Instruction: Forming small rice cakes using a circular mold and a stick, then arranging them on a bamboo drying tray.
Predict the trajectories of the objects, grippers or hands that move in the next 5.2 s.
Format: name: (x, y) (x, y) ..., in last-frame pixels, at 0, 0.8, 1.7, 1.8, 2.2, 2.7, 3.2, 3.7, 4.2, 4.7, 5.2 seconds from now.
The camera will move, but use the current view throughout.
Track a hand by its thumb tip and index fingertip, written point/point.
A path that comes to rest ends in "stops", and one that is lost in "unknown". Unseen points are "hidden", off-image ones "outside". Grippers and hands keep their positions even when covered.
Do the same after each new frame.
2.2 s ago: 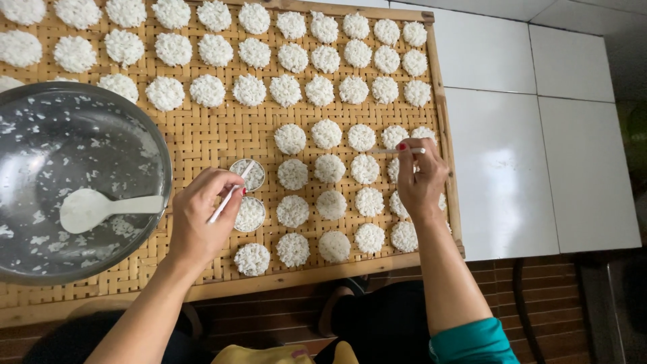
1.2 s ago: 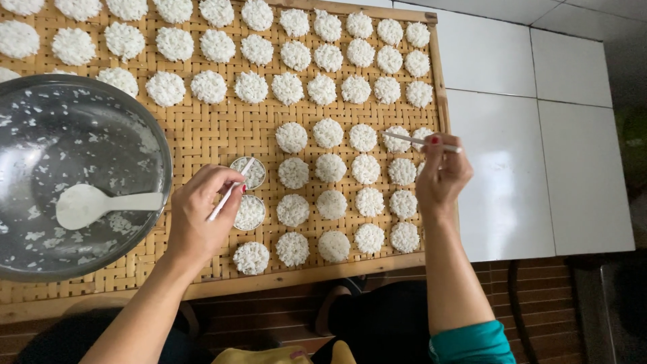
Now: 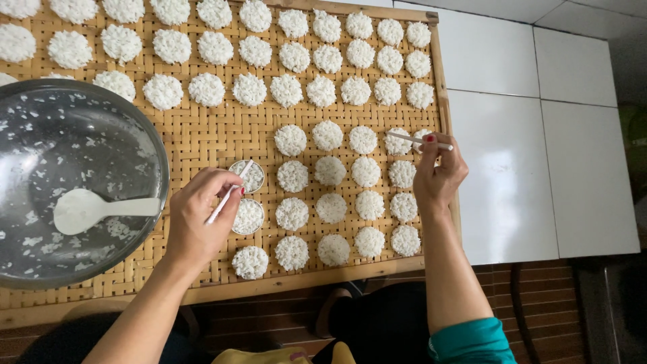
thin white stick: (420, 141) (434, 138) (440, 141) (439, 141) (439, 142) (440, 145) (437, 152) (432, 152) (436, 156) (425, 155) (425, 154)
left hand: (236, 189)/(240, 181) (231, 188)/(235, 181) (225, 190)/(228, 179) (226, 190)/(228, 179) (225, 191)/(229, 179) (226, 189)/(228, 177) stops
right hand: (436, 134)/(424, 138) (445, 131)/(434, 136) (447, 139)/(443, 138) (448, 139)/(442, 139) (447, 139)/(442, 140) (449, 142)/(443, 142) (446, 145)/(438, 151) (440, 145)/(433, 150) (443, 148)/(435, 152) (435, 148)/(427, 153) (437, 147)/(430, 150)

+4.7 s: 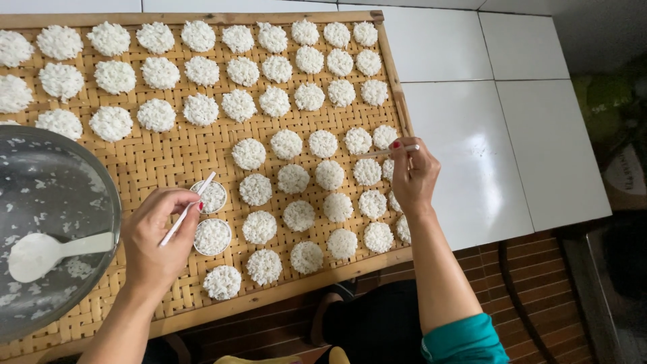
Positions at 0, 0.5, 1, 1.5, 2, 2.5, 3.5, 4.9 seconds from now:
thin white stick: (389, 152) (389, 150) (388, 150) (424, 147) (416, 147) (414, 148) (406, 142) (411, 147)
right hand: (398, 143)/(391, 149) (399, 143)/(393, 145) (403, 138)/(391, 146) (440, 136)/(431, 141) (429, 137)/(422, 141) (426, 137)/(418, 142) stops

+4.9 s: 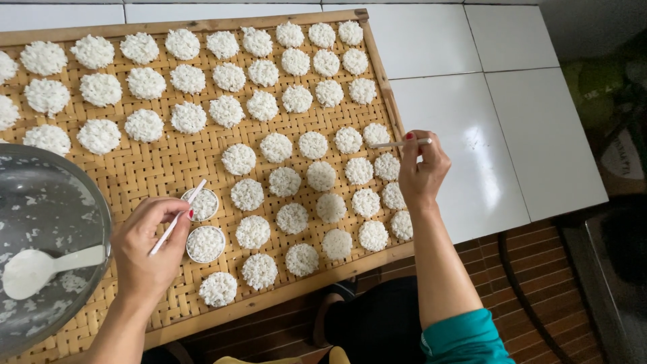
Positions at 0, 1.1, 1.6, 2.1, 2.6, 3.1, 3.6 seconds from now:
thin white stick: (400, 144) (403, 143) (410, 143) (413, 139) (366, 128) (361, 122) (359, 122)
right hand: (411, 133)/(404, 141) (412, 134)/(407, 139) (422, 134)/(416, 138) (421, 133)/(417, 134) (371, 127)/(368, 122) (371, 119)/(360, 117) (368, 119)/(359, 118)

